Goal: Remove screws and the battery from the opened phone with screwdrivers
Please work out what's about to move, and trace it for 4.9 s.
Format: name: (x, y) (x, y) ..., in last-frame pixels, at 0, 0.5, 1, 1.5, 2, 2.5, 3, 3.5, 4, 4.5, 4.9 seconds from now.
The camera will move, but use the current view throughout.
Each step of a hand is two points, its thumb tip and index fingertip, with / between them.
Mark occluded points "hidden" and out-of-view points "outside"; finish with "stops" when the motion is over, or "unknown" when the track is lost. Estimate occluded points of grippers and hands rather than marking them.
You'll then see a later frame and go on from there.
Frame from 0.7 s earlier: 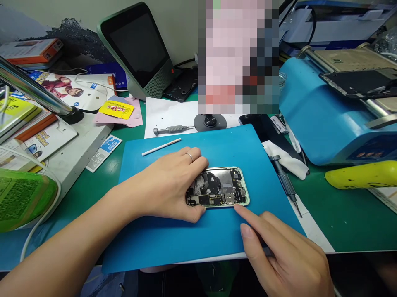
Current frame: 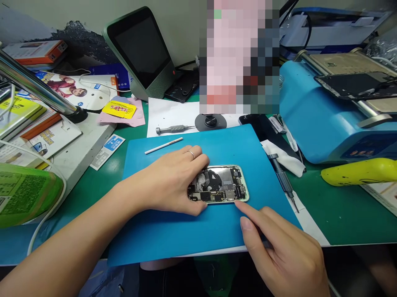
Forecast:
right hand: (244, 217)/(236, 202) (245, 217)/(238, 201) outside/(291, 157) (289, 197)/(272, 168) (280, 203)/(270, 176) (280, 271)/(263, 262) (287, 264)/(276, 255) (286, 252)/(275, 242) (279, 245)/(269, 240) (278, 242)/(268, 240) (273, 238)/(264, 235)

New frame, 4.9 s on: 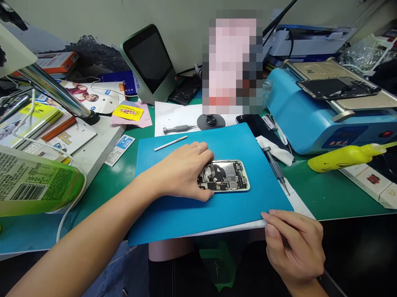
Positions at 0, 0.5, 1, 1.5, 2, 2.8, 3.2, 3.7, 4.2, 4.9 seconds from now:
left hand: (209, 190)/(208, 168) (215, 193)/(211, 170) (215, 193)/(212, 170) (214, 192)/(210, 171) (215, 193)/(210, 171) (214, 192)/(211, 171) (214, 192)/(211, 171) (214, 191)/(210, 170) (215, 191)/(211, 169) (240, 195)/(221, 169)
right hand: (269, 217)/(262, 215) (268, 217)/(261, 215) (252, 209)/(255, 189) (248, 162)/(238, 134) (244, 168)/(233, 143) (245, 168)/(234, 146) (247, 166)/(235, 141) (271, 230)/(267, 222) (280, 207)/(269, 205) (234, 149)/(240, 148)

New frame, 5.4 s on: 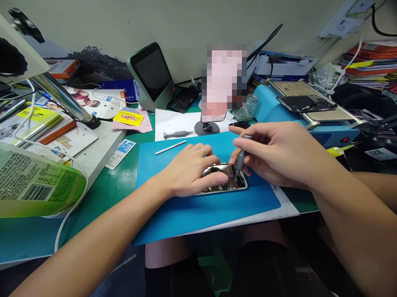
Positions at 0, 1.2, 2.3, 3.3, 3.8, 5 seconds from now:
gray precision screwdriver: (241, 157) (227, 149) (261, 152) (254, 167) (250, 168) (249, 169)
left hand: (232, 176)/(219, 169) (222, 158)/(220, 156) (212, 147)/(218, 154) (215, 171)/(218, 165) (219, 193)/(218, 169) (217, 192)/(217, 170)
right hand: (230, 140)/(240, 153) (223, 153)/(224, 129) (263, 148)/(258, 140) (246, 173)/(264, 151) (244, 177)/(257, 151) (242, 179)/(255, 154)

